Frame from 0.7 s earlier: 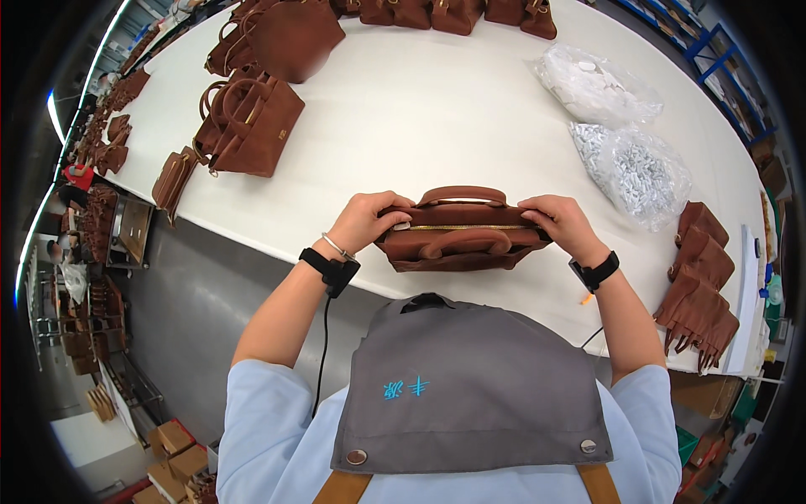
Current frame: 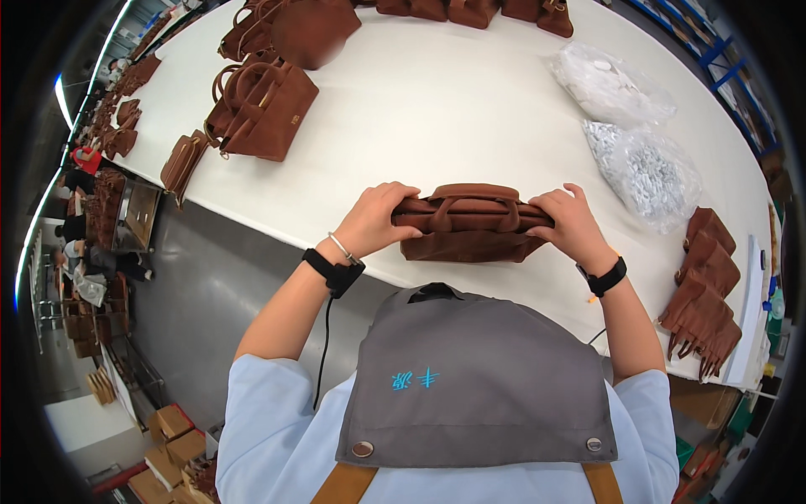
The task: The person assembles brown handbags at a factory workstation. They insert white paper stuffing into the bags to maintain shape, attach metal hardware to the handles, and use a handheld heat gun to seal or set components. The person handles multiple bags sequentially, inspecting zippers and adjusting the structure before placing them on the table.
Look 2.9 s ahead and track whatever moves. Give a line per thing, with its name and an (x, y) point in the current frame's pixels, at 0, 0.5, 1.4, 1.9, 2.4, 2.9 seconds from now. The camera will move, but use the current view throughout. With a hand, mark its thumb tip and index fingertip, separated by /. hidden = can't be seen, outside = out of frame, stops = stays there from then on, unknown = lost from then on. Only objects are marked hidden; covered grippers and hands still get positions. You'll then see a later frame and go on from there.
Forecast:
left hand: (416, 230)/(417, 196) (414, 251)/(413, 190) (403, 221)/(413, 216) (381, 223)/(388, 221) (394, 237)/(387, 220) (393, 242)/(385, 227)
right hand: (532, 234)/(533, 203) (538, 229)/(536, 213) (544, 233)/(544, 215) (547, 235)/(545, 221) (540, 242)/(539, 221) (563, 260)/(567, 238)

